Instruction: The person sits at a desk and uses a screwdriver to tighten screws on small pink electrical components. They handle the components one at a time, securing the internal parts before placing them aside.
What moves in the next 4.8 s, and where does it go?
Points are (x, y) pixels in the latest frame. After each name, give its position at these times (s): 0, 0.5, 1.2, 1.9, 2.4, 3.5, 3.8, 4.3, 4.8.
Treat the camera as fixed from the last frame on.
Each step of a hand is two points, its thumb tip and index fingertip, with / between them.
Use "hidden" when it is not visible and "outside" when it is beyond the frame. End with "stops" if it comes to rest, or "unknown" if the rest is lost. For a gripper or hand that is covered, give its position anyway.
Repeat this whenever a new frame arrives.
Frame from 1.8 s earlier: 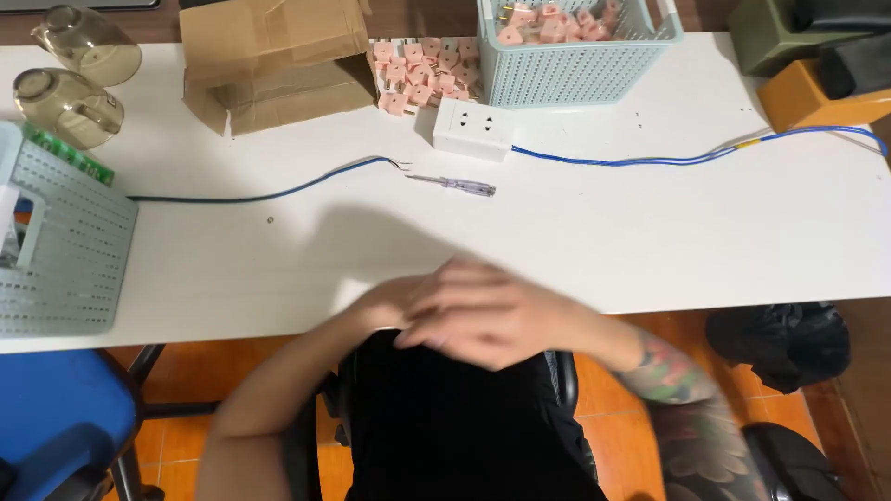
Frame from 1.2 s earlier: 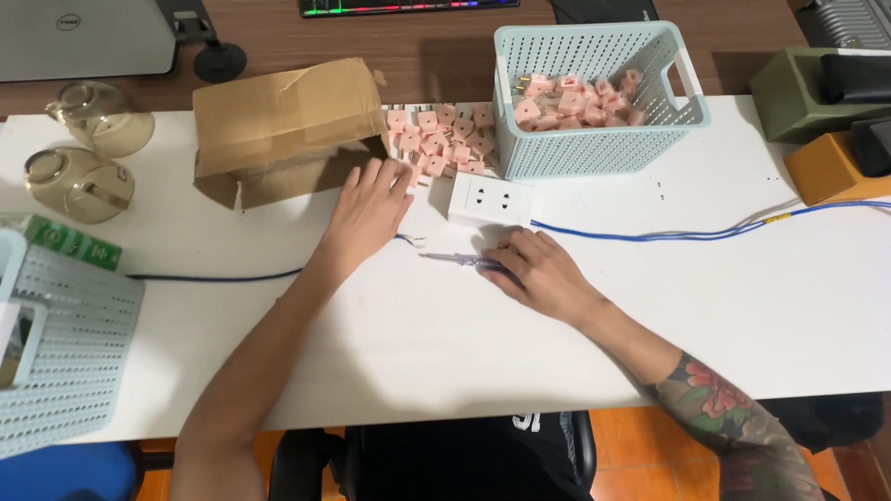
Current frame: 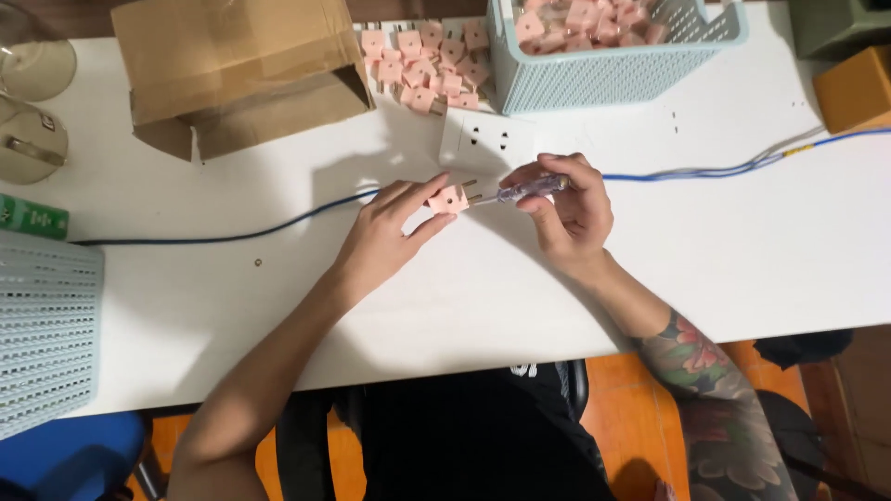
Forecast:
clear-handled screwdriver: (523, 189) (495, 204) (464, 206) (495, 226) (493, 233) (500, 238) (499, 251) (505, 255) (524, 275)
pink two-pin plug body: (448, 199) (459, 228) (453, 234) (466, 248) (464, 254) (474, 256) (473, 255) (491, 260) (496, 259)
left hand: (449, 219)/(448, 179) (460, 238)/(461, 213) (461, 242)/(451, 227) (478, 262)/(461, 247) (476, 267)/(462, 252) (483, 271)/(470, 253) (482, 267)/(463, 252) (508, 274)/(481, 257) (508, 276)/(484, 257)
right hand: (522, 200)/(543, 158) (498, 214)/(499, 170) (481, 221)/(470, 199) (484, 235)/(484, 201) (485, 235)/(484, 207) (487, 241)/(483, 212) (478, 254)/(475, 222) (489, 253)/(481, 230) (521, 257)/(499, 239)

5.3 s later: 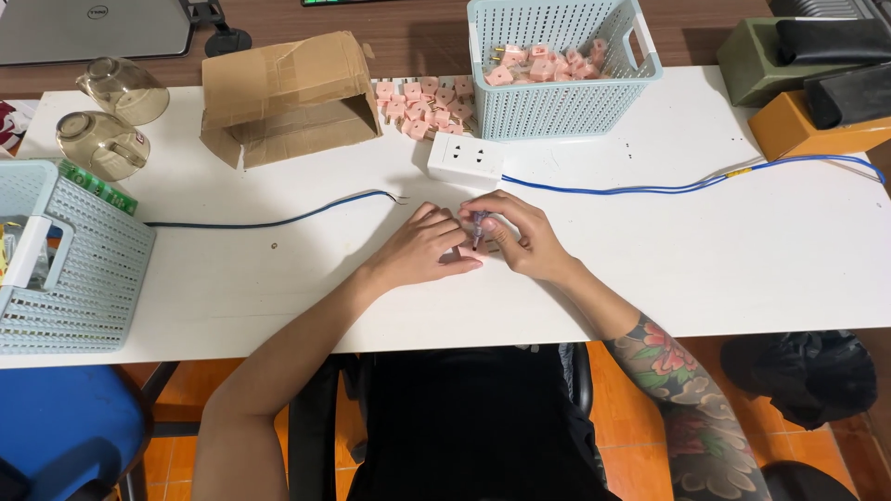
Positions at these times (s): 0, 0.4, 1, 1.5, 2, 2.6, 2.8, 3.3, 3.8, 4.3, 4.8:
clear-handled screwdriver: (477, 227) (481, 224) (476, 228) (477, 225) (480, 224) (490, 222) (489, 223) (489, 223) (486, 228) (486, 225) (550, 173)
left hand: (479, 264)/(461, 248) (477, 263)/(461, 245) (479, 263)/(461, 246) (478, 261)/(463, 243) (481, 264)/(463, 247) (483, 263)/(469, 243) (484, 263)/(469, 246) (480, 261)/(466, 247) (481, 262)/(466, 248) (478, 264)/(466, 248) (465, 225)/(479, 212)
right hand: (482, 222)/(465, 206) (480, 220)/(466, 199) (468, 232)/(461, 211) (472, 225)/(463, 204) (474, 225)/(468, 203) (494, 217)/(480, 189) (486, 226)/(479, 197) (491, 222)/(481, 193) (483, 229)/(473, 200) (483, 227)/(478, 195) (549, 186)/(552, 146)

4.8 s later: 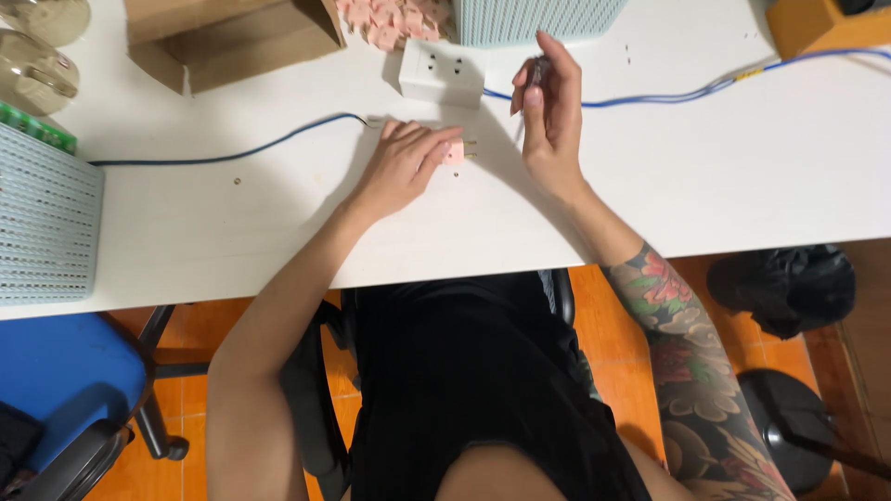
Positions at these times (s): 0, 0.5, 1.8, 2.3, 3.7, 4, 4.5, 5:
clear-handled screwdriver: (537, 72) (502, 145) (458, 179) (414, 162) (484, 165) (485, 165) (502, 139) (500, 141)
pink two-pin plug body: (452, 153) (443, 153) (337, 50) (345, 78) (445, 168) stops
pink plug cover: hidden hidden hidden hidden (447, 162) (446, 164) (463, 130) (463, 133)
left hand: (445, 146)/(460, 131) (427, 134)/(447, 117) (305, 36)/(321, 13) (314, 62)/(336, 51) (446, 182)/(451, 126) (445, 187)/(449, 124) (442, 187)/(443, 112) (462, 192)/(459, 155)
right hand: (536, 89)/(540, 37) (485, 145)/(474, 146) (442, 177)/(420, 165) (397, 159)/(372, 151) (456, 180)/(454, 154) (455, 181)/(450, 154) (469, 146)/(473, 118) (474, 146)/(475, 118)

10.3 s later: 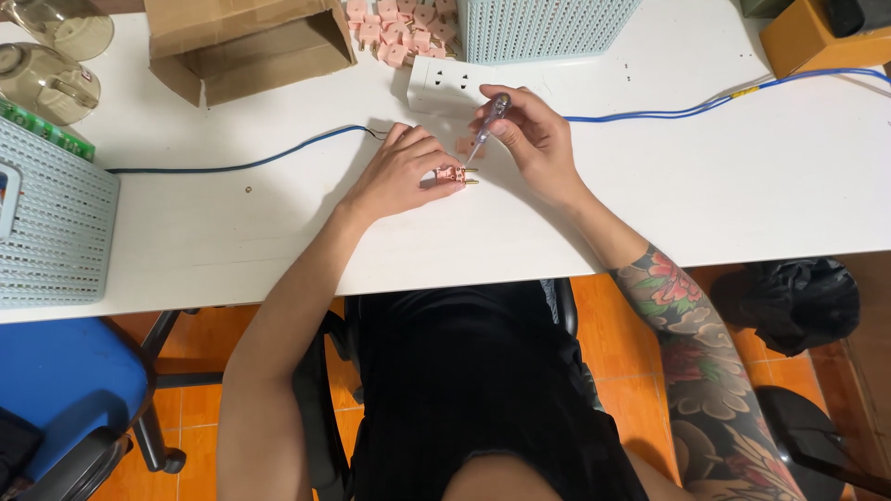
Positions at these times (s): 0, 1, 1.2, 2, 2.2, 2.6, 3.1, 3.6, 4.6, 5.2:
clear-handled screwdriver: (484, 129) (474, 140) (471, 145) (469, 147) (469, 146) (467, 145) (476, 135) (472, 141) stops
right hand: (493, 123)/(485, 91) (471, 147)/(467, 106) (465, 150)/(460, 118) (465, 153)/(460, 118) (462, 153)/(457, 114) (461, 154)/(458, 113) (473, 140)/(478, 98) (469, 145)/(467, 109) stops

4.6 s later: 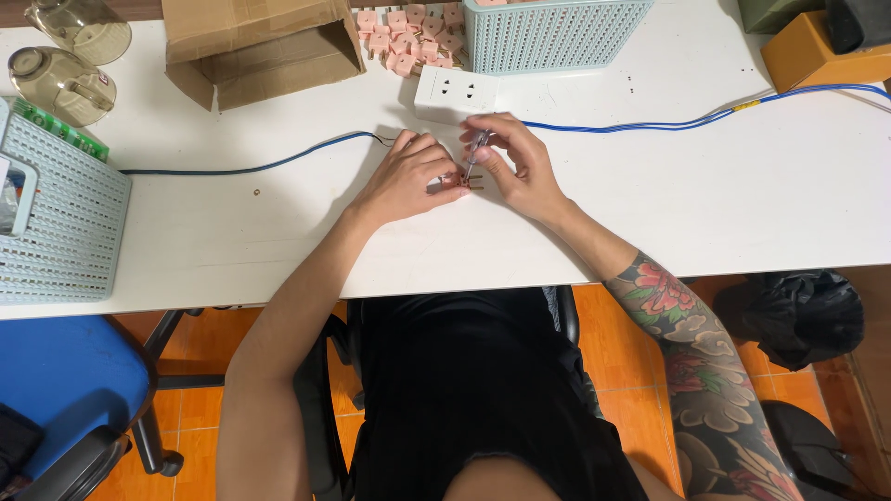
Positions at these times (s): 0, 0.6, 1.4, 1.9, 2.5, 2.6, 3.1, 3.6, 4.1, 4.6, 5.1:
clear-handled screwdriver: (476, 152) (476, 150) (499, 124) (496, 121) (495, 123) (495, 122) (488, 129) (479, 136) stops
small pink cord clamp: hidden hidden (398, 132) (410, 153) stops
left hand: (466, 191)/(452, 178) (467, 191)/(453, 178) (402, 143)/(399, 132) (414, 164)/(411, 155) (399, 172)/(398, 136) (400, 172)/(399, 133) (398, 171)/(401, 126) (394, 149)/(388, 124) (376, 122)/(369, 127) (377, 121)/(368, 133) (394, 121)/(384, 136)
right hand: (475, 150)/(467, 116) (479, 150)/(471, 116) (504, 123)/(515, 88) (498, 122)/(515, 97) (490, 122)/(508, 106) (491, 122)/(509, 107) (493, 132)/(503, 116) (498, 144)/(497, 130) stops

